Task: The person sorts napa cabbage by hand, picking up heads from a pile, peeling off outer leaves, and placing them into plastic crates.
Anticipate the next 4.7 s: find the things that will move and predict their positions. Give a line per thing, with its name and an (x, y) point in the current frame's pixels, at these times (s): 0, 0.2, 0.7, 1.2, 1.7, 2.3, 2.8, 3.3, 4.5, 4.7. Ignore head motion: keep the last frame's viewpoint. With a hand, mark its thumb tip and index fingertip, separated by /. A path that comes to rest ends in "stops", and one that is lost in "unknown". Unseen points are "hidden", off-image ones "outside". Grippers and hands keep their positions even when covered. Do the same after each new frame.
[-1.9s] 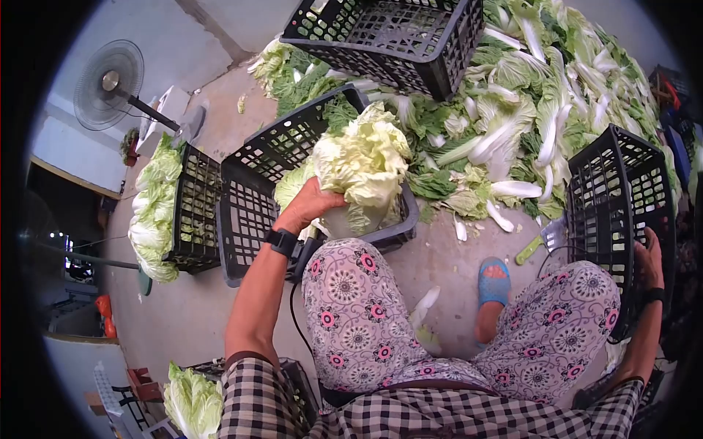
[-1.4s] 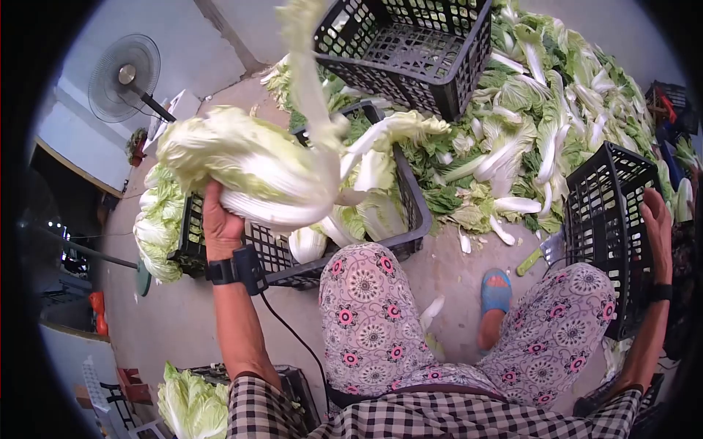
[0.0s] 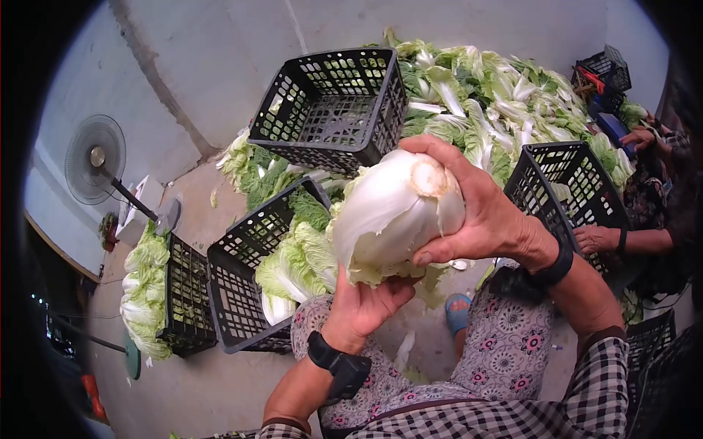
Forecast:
pale napa cabbage with loose leaves: (395, 214) (368, 226) (368, 242) (424, 209) (600, 157) (592, 234) hidden hidden hidden hidden
large napa cabbage: (316, 250) (316, 250) (316, 250) (316, 250) (316, 250) (316, 250) (330, 258) (333, 254) (317, 215) (357, 227)
torn outer cabbage leaf: (435, 274) (460, 249) hidden hidden hidden hidden hidden hidden hidden hidden
broad outer cabbage leaf: hidden hidden hidden hidden hidden hidden hidden hidden (405, 215) (447, 247)
left hand: (355, 240)/(401, 235) (323, 242)/(356, 225) (324, 252)/(350, 240) (373, 229)/(424, 225) (296, 228)/(320, 221) (284, 262)/(281, 255) (339, 273)/(350, 265) (336, 270)/(344, 262) (290, 229)/(302, 215) (341, 219)/(353, 209)
right hand: (423, 264)/(406, 143) (455, 220)/(418, 166) (465, 214)/(450, 122) (485, 231)/(488, 156) (628, 155)/(620, 146) (598, 217)/(604, 199) (576, 169)/(578, 160) (540, 183)/(543, 174) (409, 189)/(398, 124) (417, 183)/(384, 165)

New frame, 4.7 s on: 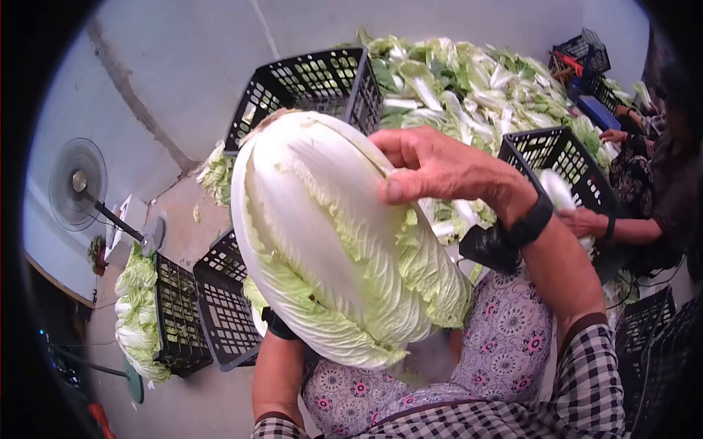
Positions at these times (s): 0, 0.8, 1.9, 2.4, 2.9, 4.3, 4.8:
large napa cabbage: (335, 236) (336, 248) (343, 245) (365, 224) (352, 227) (566, 171) (559, 177)
broad outer cabbage leaf: (431, 252) (425, 211) (458, 190) stops
left hand: (317, 230)/(330, 218) (313, 234)/(326, 226) (313, 236)/(327, 222) (295, 236)/(337, 206) (307, 236)/(328, 222) (353, 225)/(363, 222) (345, 226)/(355, 222)
right hand: (386, 194)/(353, 172) (399, 178)/(392, 163) (432, 144)/(434, 133) (373, 202)/(373, 160) (366, 206)/(352, 189) (583, 170)/(579, 164) (565, 204)/(570, 184)

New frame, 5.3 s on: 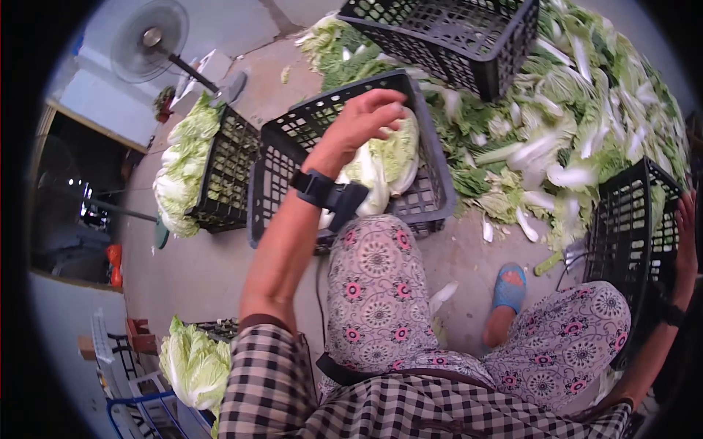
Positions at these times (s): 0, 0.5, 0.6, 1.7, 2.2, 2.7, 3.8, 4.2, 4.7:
pale green napa cabbage: (400, 151) (395, 138) (392, 139) (348, 99) (570, 98) hidden (668, 257) (669, 234) (664, 231)
left hand: (400, 107)/(402, 100) (409, 174)/(416, 169) (410, 176)/(415, 171) (315, 102)/(308, 90) (529, 90)/(470, 7) (413, 110)/(422, 103) (330, 176)/(321, 177) (326, 180)/(322, 185) (322, 193)/(312, 193)
right hand: (695, 209)/(691, 193) (627, 167)/(623, 158) (618, 169)/(614, 160) (600, 174)/(597, 157) (563, 251)/(590, 51) unknown

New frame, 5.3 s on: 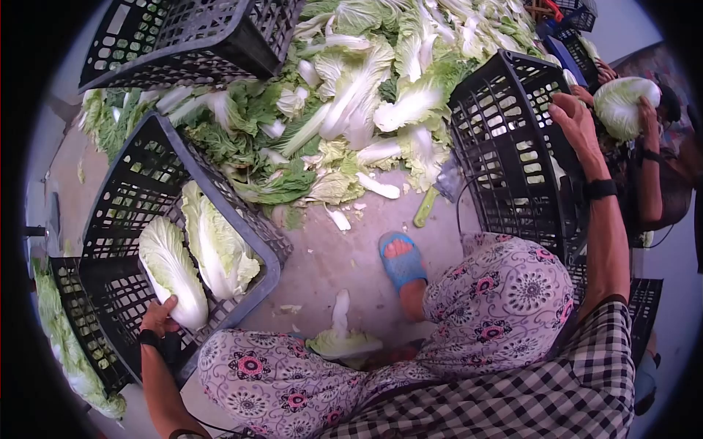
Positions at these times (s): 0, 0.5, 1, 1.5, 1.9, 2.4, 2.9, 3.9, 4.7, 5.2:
slender napa cabbage: (172, 272) (160, 274) hidden (568, 249) (624, 118) (564, 162) hidden hidden hidden hidden
ruffled napa cabbage: (218, 244) (218, 244) (218, 244) (218, 244) (218, 244) (218, 244) (218, 244) (222, 238) (71, 244) (411, 366)
left hand: (173, 297)/(174, 303) (148, 288)/(157, 287) unknown
right hand: (554, 106)/(555, 96) (634, 218)/(629, 168) unknown

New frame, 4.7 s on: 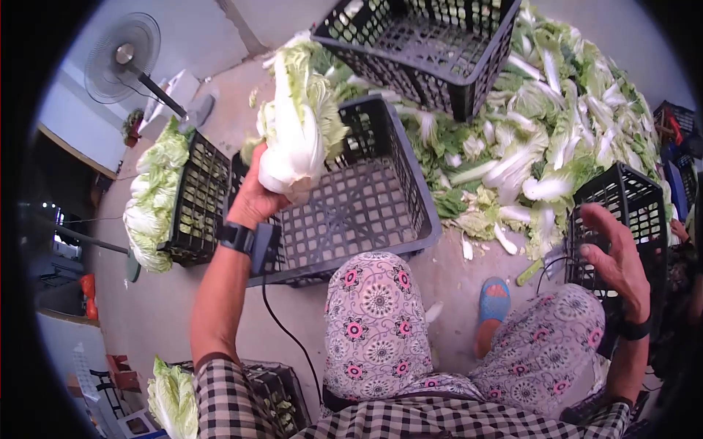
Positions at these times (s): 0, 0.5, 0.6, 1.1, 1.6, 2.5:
ruffled napa cabbage: (297, 126) (570, 257) (586, 255) (553, 244) (643, 253) (661, 236)
left hand: (267, 136)/(301, 138) (518, 215)/(535, 206) (507, 206)/(508, 218) (504, 293)/(502, 205) (575, 346)/(538, 193) (483, 275)/(482, 230)
right hand: (584, 252)/(589, 210) (573, 319)/(656, 288) (593, 316)/(677, 250) (576, 318)/(639, 176) (655, 279)/(653, 182) (680, 239)/(674, 220)

